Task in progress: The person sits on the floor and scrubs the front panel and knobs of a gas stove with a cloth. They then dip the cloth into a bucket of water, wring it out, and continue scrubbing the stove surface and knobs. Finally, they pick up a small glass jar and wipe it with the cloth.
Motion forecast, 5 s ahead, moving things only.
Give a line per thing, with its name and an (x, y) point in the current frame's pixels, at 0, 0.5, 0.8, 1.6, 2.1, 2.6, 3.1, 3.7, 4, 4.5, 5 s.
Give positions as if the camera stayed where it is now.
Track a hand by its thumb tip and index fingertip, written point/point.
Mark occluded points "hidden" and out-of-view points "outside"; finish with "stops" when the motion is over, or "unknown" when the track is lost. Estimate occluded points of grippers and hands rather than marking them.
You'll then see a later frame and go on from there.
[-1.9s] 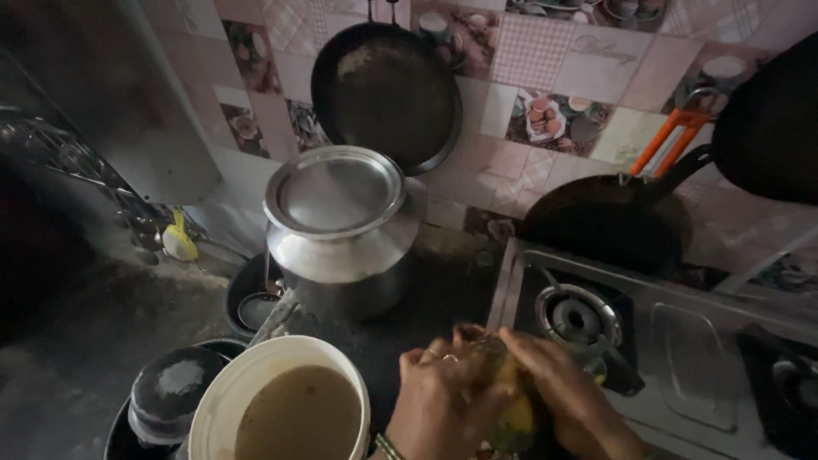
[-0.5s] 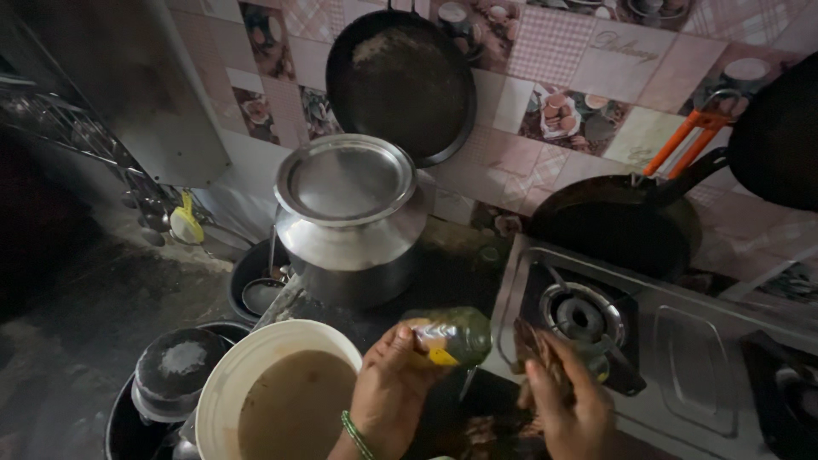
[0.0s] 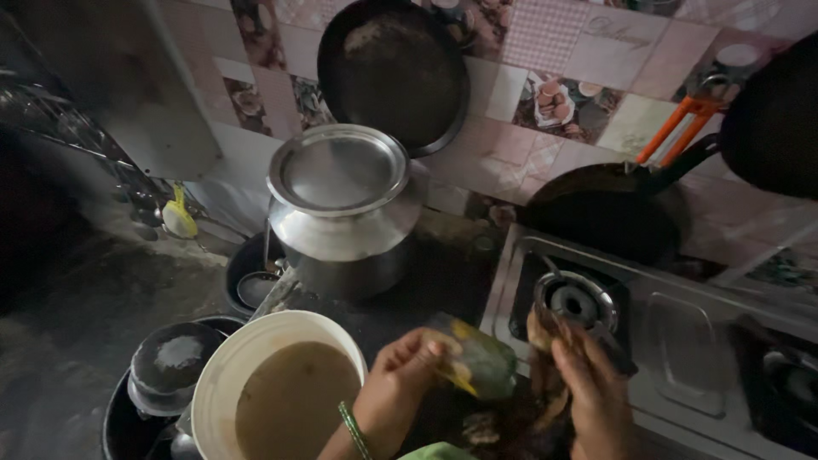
drinking glass with yellow fruit print: (476, 359) (486, 363) (506, 332) (529, 349) stops
drinking glass with yellow fruit print: hidden hidden hidden hidden hidden hidden (450, 365) (422, 412) (442, 412) (408, 451) (428, 416)
brown patterned cloth: (544, 364) (484, 432) (520, 432) (488, 420) (494, 407) (503, 390) (514, 366) (443, 377) (446, 370) (424, 411) outside
left hand: (438, 344)/(453, 352) (483, 368)/(468, 342) (521, 359)/(493, 299) (477, 306)/(483, 283) (482, 263)/(495, 233) (455, 299)/(453, 292) (421, 319)/(436, 333) (392, 355)/(397, 369) (392, 387)/(400, 380) (408, 377)/(413, 391) (395, 378)/(397, 367)
right hand: (568, 359)/(560, 336) (516, 385)/(508, 364) (551, 436)/(549, 406) (487, 404)/(482, 391) unknown

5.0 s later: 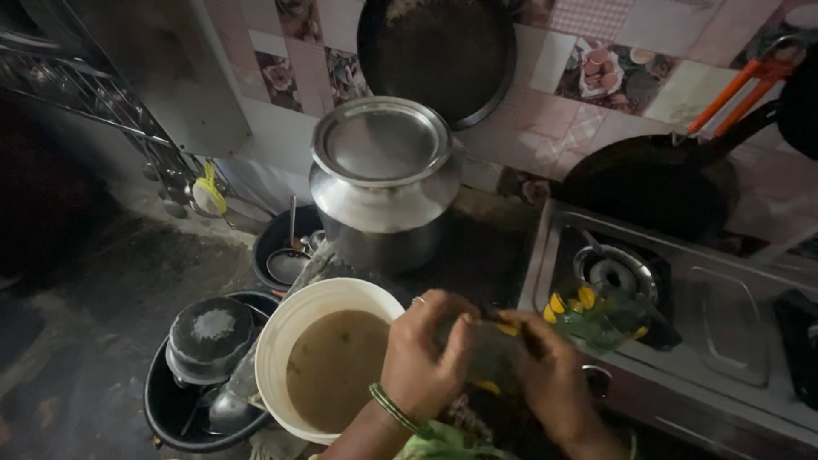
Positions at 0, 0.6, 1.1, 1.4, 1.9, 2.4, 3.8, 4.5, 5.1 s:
drinking glass with yellow fruit print: (492, 355) (489, 354) (490, 346) (485, 343) (478, 339) (486, 324) (489, 331) (486, 337) (481, 341)
brown patterned cloth: (492, 409) (485, 398) (490, 392) (478, 386) (534, 361) (522, 335) (513, 317) (508, 327) (491, 349)
left hand: (473, 314)/(469, 307) (457, 308)/(462, 308) (465, 311)/(464, 307) (477, 443)/(464, 399) (500, 367)/(463, 309) (491, 303)/(478, 300) (458, 293)/(487, 292) (476, 295)/(491, 309) (453, 292)/(490, 306)
right hand: (507, 344)/(501, 313) (498, 330)/(498, 308) (497, 325)/(493, 304) (491, 390)/(481, 365) (539, 307)/(519, 307) (519, 326)/(519, 287) (525, 335)/(516, 291) (522, 352)/(508, 309) (510, 362)/(497, 323)

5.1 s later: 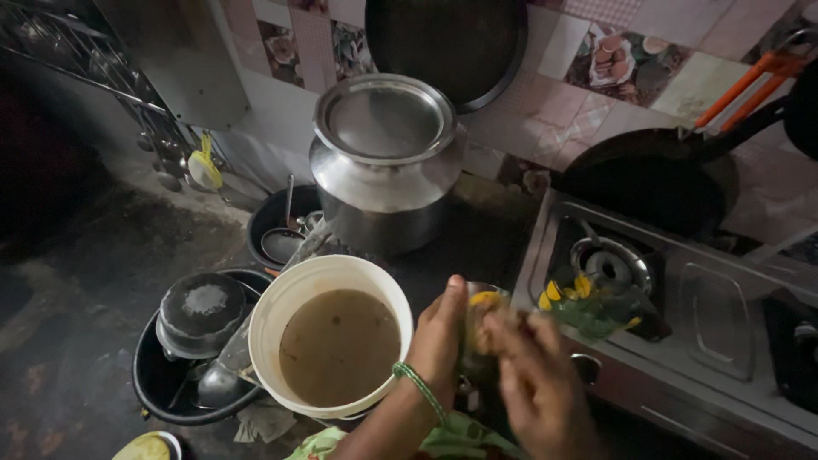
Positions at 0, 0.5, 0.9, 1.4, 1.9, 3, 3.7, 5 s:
drinking glass with yellow fruit print: (481, 327) (456, 303) (461, 297) (472, 293) (472, 304) (480, 321) (481, 320) (473, 306)
brown patterned cloth: (491, 335) (491, 356) (497, 338) (501, 341) (510, 331) (483, 305) (540, 319) (509, 300)
left hand: (454, 277)/(490, 294) (428, 261)/(452, 271) (437, 267)/(456, 279) (447, 269)/(452, 281) (453, 274)/(458, 286) (439, 288)/(470, 291) (449, 282)/(477, 292) (454, 277)/(483, 290)
right hand: (508, 349)/(498, 309) (502, 360)/(500, 312) (504, 354)/(510, 307) (520, 341)/(522, 300) (528, 334)/(524, 292) (495, 331)/(488, 285) (547, 286)/(537, 260) (505, 319)/(513, 283)

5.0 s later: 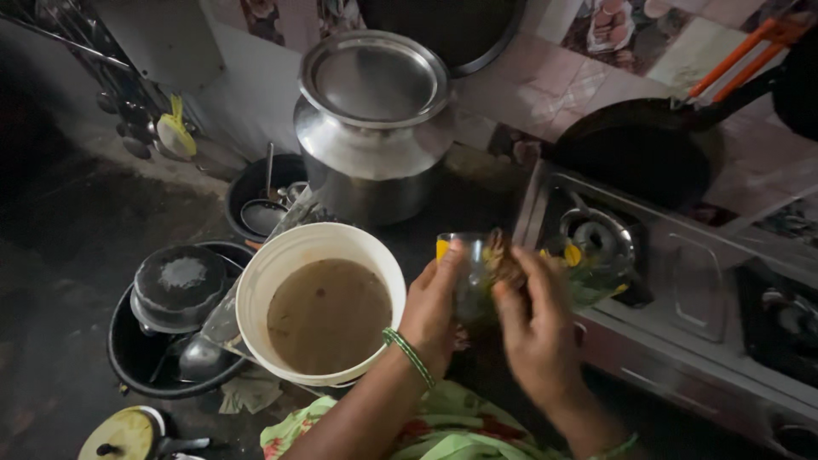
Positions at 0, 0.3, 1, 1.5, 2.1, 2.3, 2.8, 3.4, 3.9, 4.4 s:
drinking glass with yellow fruit print: (467, 275) (473, 280) (468, 292) (505, 286) (507, 313) (501, 308) (494, 330) (494, 327) (486, 354) (487, 338)
brown patterned cloth: (504, 268) (500, 261) (489, 272) (491, 374) (490, 389) (502, 389) (498, 317) (487, 390) (453, 396) (435, 399)
left hand: (448, 244)/(476, 259) (446, 248)/(475, 252) (448, 249)/(476, 260) (533, 320)/(494, 242) (521, 346)/(509, 267) (518, 349)/(504, 266) (497, 367)/(493, 283) (487, 363)/(506, 277) (494, 282)/(493, 290) (480, 279)/(478, 276)
right hand: (499, 288)/(509, 251) (502, 283)/(501, 243) (494, 295)/(495, 263) (505, 305)/(483, 310) (532, 314)/(500, 306) (518, 322)/(500, 316) (527, 324)/(514, 292) (507, 361)/(528, 318) (457, 388)/(477, 336) (466, 370)/(460, 325)

